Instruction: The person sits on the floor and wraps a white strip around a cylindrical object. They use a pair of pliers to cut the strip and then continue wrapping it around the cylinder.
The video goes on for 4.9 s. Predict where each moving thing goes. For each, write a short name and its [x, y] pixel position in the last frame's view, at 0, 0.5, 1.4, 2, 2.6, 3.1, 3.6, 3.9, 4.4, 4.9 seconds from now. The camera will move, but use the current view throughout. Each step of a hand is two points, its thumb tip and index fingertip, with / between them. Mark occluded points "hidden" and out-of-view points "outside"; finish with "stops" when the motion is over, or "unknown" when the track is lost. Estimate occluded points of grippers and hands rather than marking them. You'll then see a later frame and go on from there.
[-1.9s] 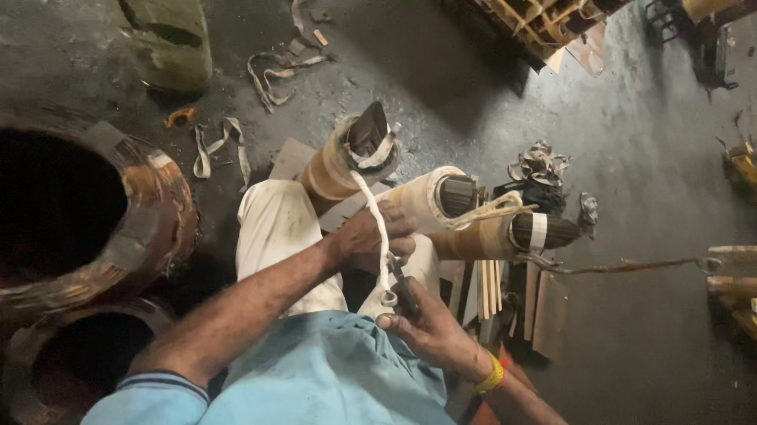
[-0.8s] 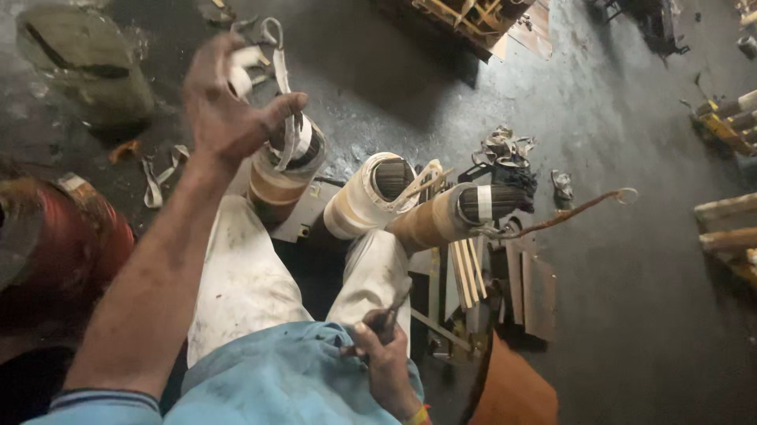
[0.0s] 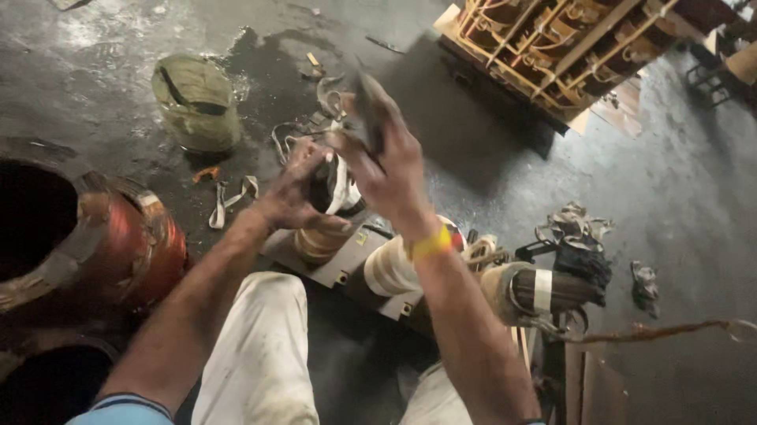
pliers with dark handles: [369, 109] [377, 79] [468, 405] [508, 364] [481, 319] [532, 334] [657, 370] hidden hidden hidden
roll of white cloth tape: hidden hidden hidden hidden [431, 256] [461, 266] hidden hidden hidden hidden
white-wrapped lead wire with loop end: [341, 165] [358, 150] hidden hidden hidden hidden hidden hidden [285, 43] [285, 43]
brown copper lead wire with loop end: [656, 333] [656, 333] [656, 333] [656, 333] [656, 333] [656, 333] [656, 333] [589, 290] [650, 248] [523, 304]
left hand: [340, 228]/[334, 153] [335, 205]/[328, 147] unknown
right hand: [347, 146]/[369, 101] [346, 113]/[359, 112] [470, 424]/[474, 398] [505, 390]/[516, 369] [468, 333]/[477, 329] [601, 349]/[603, 304] [652, 338]/[664, 302] [612, 294]/[616, 266] [647, 261]/[613, 258] [547, 307]/[524, 299]

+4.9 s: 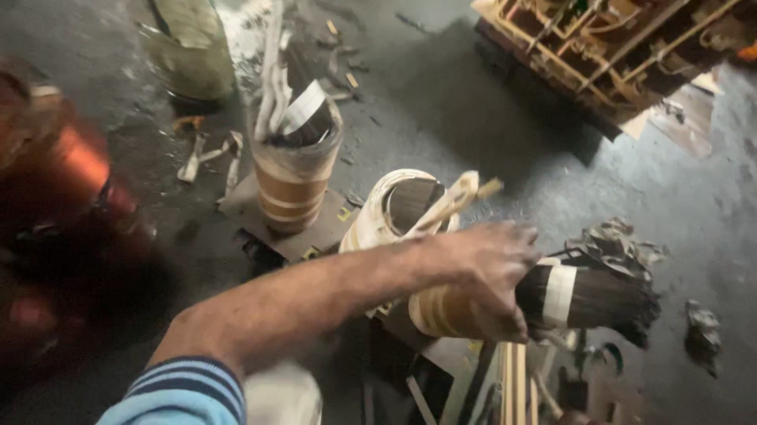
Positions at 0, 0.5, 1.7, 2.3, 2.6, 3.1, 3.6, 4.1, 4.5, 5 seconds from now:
brown copper lead wire with loop end: [546, 396] [543, 398] outside outside outside outside outside outside outside outside
left hand: [519, 325]/[511, 275] [555, 334]/[546, 249] [533, 327]/[523, 249] [511, 335]/[531, 237] [516, 335]/[531, 234] [517, 328]/[525, 233] [514, 341]/[529, 238] [512, 341]/[519, 239] [519, 342]/[530, 237] [514, 337]/[538, 236]
right hand: [582, 409]/[548, 389] outside/[538, 423] [549, 366]/[508, 360] [479, 355]/[455, 350] [464, 378]/[442, 372] [454, 381]/[446, 365] [449, 384]/[465, 367] [479, 410]/[482, 383] [473, 411]/[479, 392] [482, 354]/[469, 349]

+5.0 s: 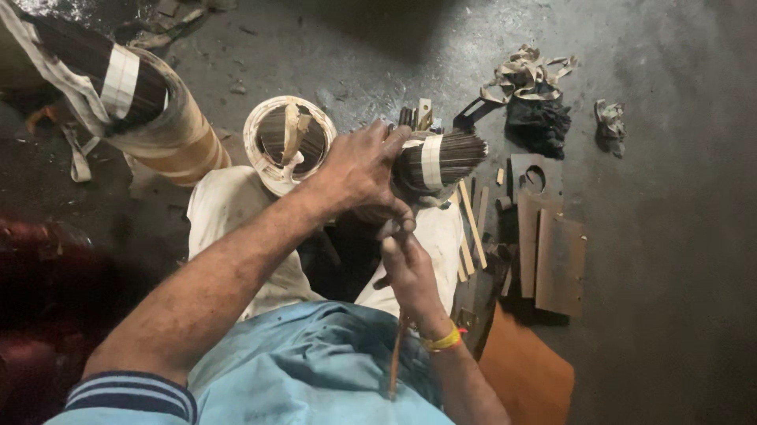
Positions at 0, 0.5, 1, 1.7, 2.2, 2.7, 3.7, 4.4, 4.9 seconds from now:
roll of white cloth tape: hidden hidden [334, 218] [354, 259] [374, 284] [451, 275] [415, 304] [390, 331] [390, 323]
brown copper lead wire with loop end: [402, 321] [375, 320] stops
long tan paper-covered lead wire: [292, 132] [292, 132] [292, 132] [292, 132] [292, 132] [292, 132] [275, 130] [282, 156] [270, 120]
thin tan lead wire with white tape: [294, 136] [294, 136] [294, 136] [294, 136] hidden hidden [291, 134] [254, 152] [298, 155]
left hand: [406, 223]/[409, 129] [407, 222]/[407, 130] [381, 225]/[338, 171] [369, 273]/[375, 252] [362, 269]/[377, 250] [379, 253]/[382, 226] [281, 150]/[270, 103] [244, 121]/[275, 93] [294, 94]/[286, 94]
right hand: [386, 243]/[380, 240] [399, 235]/[378, 247] [393, 270]/[406, 250] [371, 306]/[385, 277] [378, 300]/[384, 278] [446, 288]/[462, 267] [416, 313]/[416, 284] [389, 335]/[387, 314] [391, 328]/[393, 304]

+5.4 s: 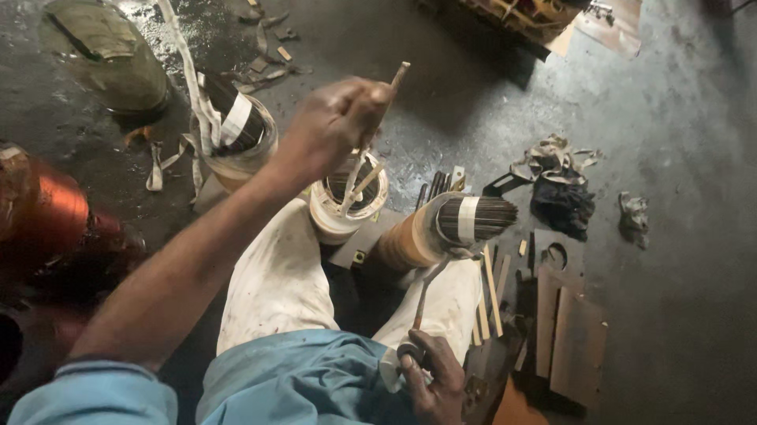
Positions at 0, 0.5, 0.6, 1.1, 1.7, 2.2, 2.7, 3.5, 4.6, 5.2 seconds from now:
roll of white cloth tape: [408, 353] [400, 348] [403, 349] [392, 351] [397, 353] [399, 347] [411, 342] [377, 314] [385, 217] [412, 310]
long tan paper-covered lead wire: [378, 118] [368, 118] [368, 118] [368, 118] [368, 118] [368, 118] [368, 118] [385, 123] [406, 154] [390, 158]
thin tan lead wire with white tape: [368, 181] [344, 223] [332, 234] [311, 269] [310, 252] [315, 241] [325, 254] stops
left hand: [386, 97]/[378, 106] [358, 233]/[346, 226] [335, 274]/[327, 266] [278, 225]/[295, 242] [323, 248]/[308, 254] [321, 252]/[309, 255] [339, 179]/[335, 138] [371, 149]/[382, 141] [343, 217]/[320, 180] [334, 205]/[329, 185]
right hand: [408, 356]/[414, 335] [397, 350]/[404, 327] [400, 349]/[407, 326] [388, 348]/[397, 327] [394, 351]/[401, 330] [397, 350]/[404, 329] [415, 347]/[409, 322] [375, 293]/[368, 309] [355, 210]/[373, 192] [412, 322]/[418, 297]

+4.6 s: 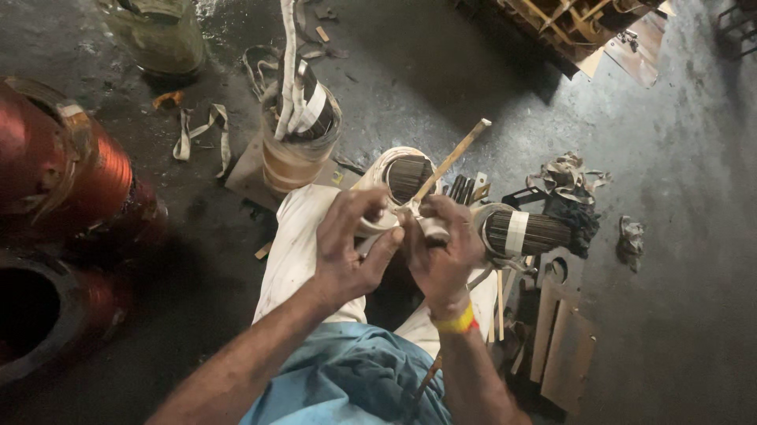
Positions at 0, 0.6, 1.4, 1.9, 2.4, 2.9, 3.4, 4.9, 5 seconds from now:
roll of white cloth tape: [435, 230] [434, 318] hidden hidden hidden hidden [403, 246] stops
long tan paper-covered lead wire: [447, 163] [421, 162] [392, 187] [400, 189] [378, 177] [313, 172] [309, 219] [322, 145] [321, 141]
left hand: [403, 229]/[391, 192] [387, 213]/[392, 195] [462, 355]/[464, 342] [392, 229]/[396, 205] [390, 222]/[404, 201] [353, 230]/[381, 204] [363, 264]/[368, 246] [369, 212]/[388, 193] [373, 213]/[389, 194]
right hand: [408, 220]/[431, 206] [438, 331]/[444, 307] [387, 226]/[392, 229] [384, 231]/[407, 245] [418, 216]/[419, 202] [417, 202]/[420, 194] [368, 239]/[365, 232] [398, 194]/[389, 171] [391, 191]/[387, 172]

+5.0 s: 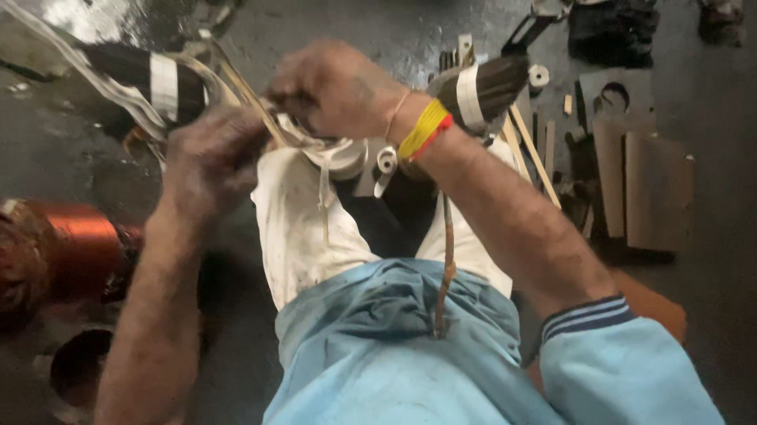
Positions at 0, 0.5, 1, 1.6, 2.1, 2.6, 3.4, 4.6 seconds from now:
long tan paper-covered lead wire: [245, 92] [225, 100] [220, 101] [257, 126] [237, 122] [217, 109] [265, 104] [336, 60]
left hand: [274, 146]/[274, 116] [287, 147]/[284, 120] [283, 152]/[286, 140] [297, 150]/[289, 142] [298, 162]/[293, 147] [283, 162]/[281, 143] [277, 148]/[257, 110] [276, 149]/[281, 120]
right hand: [278, 110]/[256, 91] [300, 119]/[292, 112] [318, 133]/[290, 85] [328, 151]/[329, 139] [315, 166]/[308, 151] [313, 160]/[334, 127] [309, 126]/[299, 97] [299, 157]/[314, 91]

